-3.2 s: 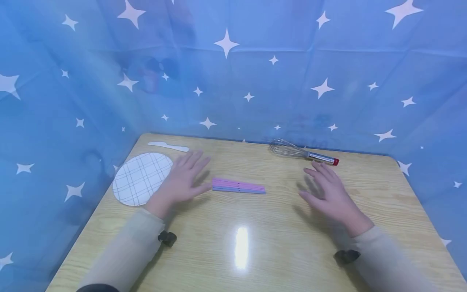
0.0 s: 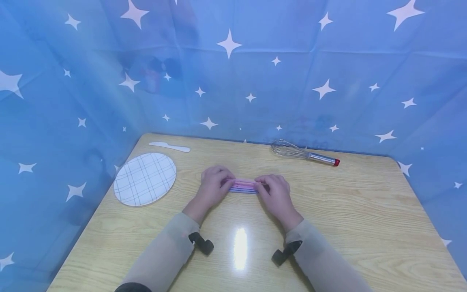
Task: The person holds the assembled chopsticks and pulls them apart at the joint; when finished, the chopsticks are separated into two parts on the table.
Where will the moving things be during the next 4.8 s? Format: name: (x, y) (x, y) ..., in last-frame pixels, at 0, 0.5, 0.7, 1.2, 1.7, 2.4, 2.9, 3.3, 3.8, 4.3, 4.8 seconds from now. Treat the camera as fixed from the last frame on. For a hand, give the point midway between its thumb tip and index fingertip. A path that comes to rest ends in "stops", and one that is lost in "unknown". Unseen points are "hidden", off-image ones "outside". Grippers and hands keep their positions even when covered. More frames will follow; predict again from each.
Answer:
pink chopstick half: (231, 180) (233, 178) (234, 179) (242, 179) (260, 181) (286, 184) (290, 181) (290, 181) (291, 182) (290, 181) (286, 178)
pink chopstick half: (258, 183) (259, 180) (260, 180) (267, 182) (285, 185) (313, 188) (316, 186) (317, 186) (317, 186) (317, 185) (322, 182)
left hand: (240, 181) (240, 179) (241, 180) (249, 181) (267, 183) (293, 185) (296, 182) (296, 183) (297, 183) (297, 183) (294, 181)
right hand: (261, 183) (263, 181) (265, 182) (273, 183) (289, 185) (316, 188) (321, 187) (321, 187) (322, 187) (322, 186) (329, 184)

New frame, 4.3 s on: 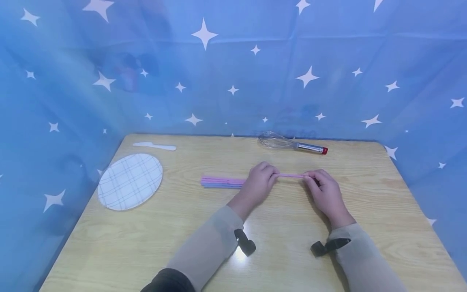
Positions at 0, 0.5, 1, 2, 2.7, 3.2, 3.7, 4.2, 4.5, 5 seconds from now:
pink chopstick half: (277, 174) (273, 172) (271, 174) (269, 174) (265, 175) stops
pink chopstick half: (215, 178) (215, 178) (215, 178) (215, 178) (215, 178) (215, 178) (203, 179) (202, 181) (202, 181) (200, 177)
pink chopstick half: (238, 180) (238, 180) (238, 180) (238, 180) (238, 180) (238, 180) (217, 181) (219, 182) (219, 182) (220, 177)
left hand: (285, 175) (282, 173) (281, 173) (280, 175) (256, 176) (210, 177) stops
right hand: (310, 176) (317, 174) (312, 176) (312, 172) (271, 174) (232, 181) (225, 179) stops

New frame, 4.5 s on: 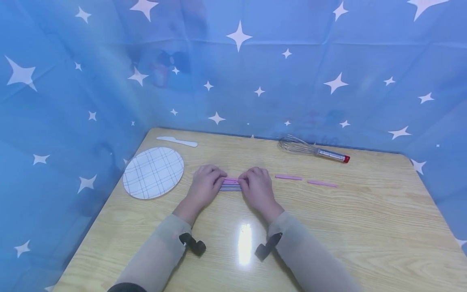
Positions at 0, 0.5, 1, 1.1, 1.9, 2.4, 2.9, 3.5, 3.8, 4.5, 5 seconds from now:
pink chopstick half: (222, 178) (221, 174) (222, 175) (221, 174) (226, 176) (237, 179) (249, 183) (251, 188) (250, 185) (252, 184) (258, 181)
pink chopstick half: (244, 180) (245, 176) (247, 176) (246, 176) (251, 178) (264, 182) (276, 187) (279, 190) (285, 189) (295, 191) (316, 195)
left hand: (231, 178) (231, 176) (232, 176) (232, 176) (235, 178) (248, 182) (260, 185) (264, 189) (261, 187) (261, 186) (268, 182)
right hand: (245, 180) (245, 177) (247, 178) (246, 178) (252, 179) (266, 183) (278, 188) (283, 192) (286, 190) (294, 191) (318, 196)

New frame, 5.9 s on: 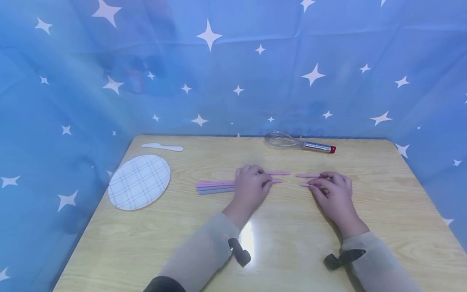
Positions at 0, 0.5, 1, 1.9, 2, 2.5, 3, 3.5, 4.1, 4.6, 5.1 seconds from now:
left hand: (279, 181) (283, 177) (283, 176) (268, 178) (263, 177) (235, 175) (221, 179) (221, 182) stops
right hand: (316, 186) (315, 186) (316, 184) (304, 175) (300, 174) (281, 174) (262, 178) (238, 186) stops

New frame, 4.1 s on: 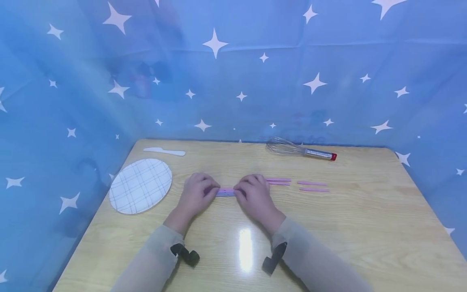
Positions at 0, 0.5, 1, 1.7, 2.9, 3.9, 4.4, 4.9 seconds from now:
pink chopstick half: (216, 189) (215, 189) (215, 187) (218, 186) (228, 188) (253, 191) (268, 193) (273, 195)
pink chopstick half: (238, 190) (239, 190) (240, 188) (244, 187) (255, 191) (281, 193) (297, 196) (301, 197)
left hand: (224, 189) (225, 189) (225, 187) (228, 188) (238, 189) (263, 191) (278, 194) (283, 194)
right hand: (240, 191) (240, 192) (241, 188) (246, 188) (258, 191) (284, 193) (299, 197) (305, 198)

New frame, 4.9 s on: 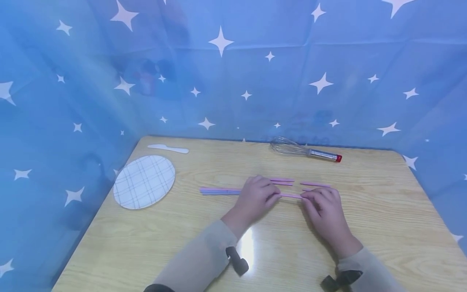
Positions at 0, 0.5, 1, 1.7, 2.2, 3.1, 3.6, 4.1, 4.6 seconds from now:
pink chopstick half: (276, 195) (276, 192) (275, 193) (278, 192) (282, 189) (282, 188) (283, 187) (283, 187) hidden
pink chopstick half: (305, 198) (308, 196) (318, 194) (321, 195) (319, 193) hidden hidden (322, 193) (322, 193)
left hand: (286, 194) (286, 192) (286, 193) (289, 192) (292, 188) (297, 185) (300, 185) (295, 187) (279, 189)
right hand: (308, 199) (312, 197) (322, 195) (323, 196) (322, 193) (318, 189) (299, 187) (291, 187) (278, 187)

